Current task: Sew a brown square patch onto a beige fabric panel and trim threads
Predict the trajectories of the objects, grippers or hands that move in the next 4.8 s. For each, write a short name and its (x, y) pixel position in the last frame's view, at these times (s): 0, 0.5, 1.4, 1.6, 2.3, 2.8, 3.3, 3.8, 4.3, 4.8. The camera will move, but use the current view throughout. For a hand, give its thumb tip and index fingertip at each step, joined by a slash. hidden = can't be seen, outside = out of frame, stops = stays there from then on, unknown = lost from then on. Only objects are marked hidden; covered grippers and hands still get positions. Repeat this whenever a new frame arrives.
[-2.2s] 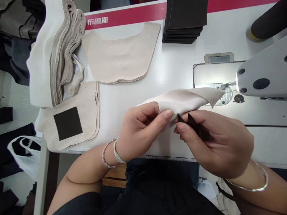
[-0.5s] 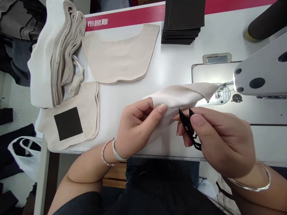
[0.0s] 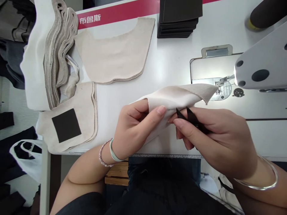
beige fabric panel with sewn brown patch: (173, 104) (171, 105) (170, 105) (170, 105) (171, 103) (193, 124) (179, 110) (175, 110) (179, 108) (180, 107)
black thread snips: (193, 122) (188, 123) (188, 122) (189, 122) (197, 123) (221, 142) (212, 128) (212, 117) (214, 113) (210, 115)
left hand: (166, 107)/(170, 118) (166, 107)/(164, 124) (166, 107)/(161, 125) (165, 107)/(161, 124) (162, 105)/(163, 119) (174, 125)/(198, 110) (165, 118)/(168, 124) (170, 124)/(172, 132) (173, 126)/(171, 135) (168, 131)/(170, 137)
right hand: (176, 119)/(182, 139) (174, 122)/(183, 142) (174, 122)/(182, 141) (175, 121)/(182, 140) (178, 121)/(183, 135) (212, 111)/(191, 111) (180, 114)/(184, 107) (175, 118)/(181, 116) (177, 125)/(185, 123) (179, 127)/(189, 129)

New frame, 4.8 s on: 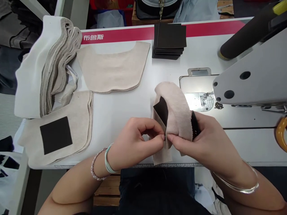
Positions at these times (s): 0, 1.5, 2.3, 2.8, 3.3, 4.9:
black thread snips: (195, 124) (194, 123) (197, 149) (195, 131) (192, 126) (202, 144)
left hand: (162, 139)/(163, 145) (162, 141)/(165, 146) (160, 132)/(162, 137) (153, 129)/(157, 138) (158, 129)/(166, 129) unknown
right hand: (171, 135)/(179, 136) (172, 138)/(179, 137) (171, 129)/(170, 123) (172, 129)/(177, 119) (172, 132)/(174, 132) (172, 145)/(179, 120)

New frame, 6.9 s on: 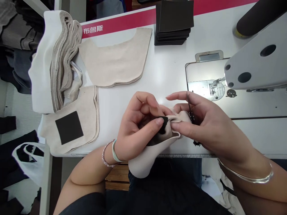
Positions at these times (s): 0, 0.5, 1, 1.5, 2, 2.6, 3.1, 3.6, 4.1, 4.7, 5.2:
beige fabric panel with sewn brown patch: (166, 133) (164, 127) (161, 119) (163, 117) (163, 116) (163, 115) (162, 116) stops
black thread snips: (192, 118) (186, 129) (179, 141) (177, 137) (179, 131) (172, 127) stops
left hand: (168, 121)/(159, 112) (165, 121)/(157, 117) (153, 117)/(149, 113) (159, 120)/(156, 121) (156, 118)/(152, 121) (158, 120)/(153, 125) (156, 119)/(156, 119) (157, 119)/(154, 119) (161, 120)/(156, 119) (158, 120)/(153, 120) (159, 118)/(154, 119)

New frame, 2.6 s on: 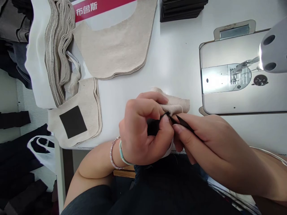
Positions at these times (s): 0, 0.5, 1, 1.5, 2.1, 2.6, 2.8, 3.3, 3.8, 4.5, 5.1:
left hand: (165, 116)/(160, 125) (163, 115)/(164, 116) (164, 114)/(161, 116) (169, 116)/(163, 116) (165, 116)/(159, 117) (166, 113)/(160, 116) (164, 118)/(161, 118) (171, 114)/(163, 116) (169, 116)/(165, 121) (169, 114)/(162, 119) (168, 118)/(164, 120)
right hand: (176, 126)/(181, 144) (176, 125)/(182, 144) (174, 125)/(183, 143) (175, 125)/(186, 144) (175, 125)/(186, 144) (176, 125)/(187, 145) (175, 124)/(187, 144) (174, 125)/(185, 143) (176, 125)/(188, 144) (176, 126)/(187, 144) (175, 124)/(184, 143)

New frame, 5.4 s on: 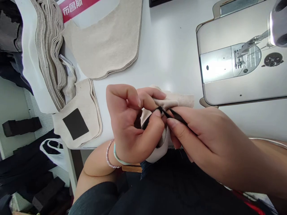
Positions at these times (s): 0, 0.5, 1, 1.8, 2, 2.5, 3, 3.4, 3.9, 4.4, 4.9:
black thread snips: (178, 118) (177, 118) (178, 119) (179, 117) (178, 116) (178, 118) (177, 124) (179, 131) (181, 127) (183, 130) (178, 129)
left hand: (163, 109)/(148, 115) (158, 109)/(151, 113) (159, 113)/(150, 120) (158, 108)/(142, 119) (157, 110)/(144, 117) (159, 113)/(142, 122) (155, 117)/(141, 136) (157, 123)/(124, 156) unknown
right hand: (170, 121)/(179, 138) (170, 122)/(179, 140) (170, 122)/(181, 140) (169, 119)/(177, 140) (168, 120)/(177, 141) (170, 120)/(181, 140) (172, 124)/(169, 134) (171, 128)/(165, 125) (165, 127)/(176, 147) (169, 128)/(175, 146) (173, 129)/(168, 131)

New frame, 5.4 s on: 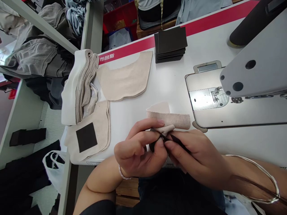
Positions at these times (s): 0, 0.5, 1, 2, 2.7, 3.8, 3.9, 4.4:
beige fabric panel with sewn brown patch: (167, 127) (166, 127) (166, 127) (171, 128) (169, 143) (171, 136) stops
black thread snips: (177, 142) (172, 143) (171, 143) (195, 135) (200, 124) (192, 131) (195, 128) (192, 126)
left hand: (160, 139)/(138, 160) (162, 139)/(138, 161) (161, 136)/(147, 160) (162, 136)/(147, 150) (163, 132)/(146, 136) (167, 135)/(150, 146) (166, 135)/(152, 142) (168, 133)/(159, 130)
right hand: (166, 142)/(176, 159) (171, 143)/(178, 160) (166, 140)/(176, 157) (167, 137)/(177, 138) (171, 127)/(178, 131) (172, 134)/(173, 125) (175, 134)/(175, 122) (175, 129)/(175, 116)

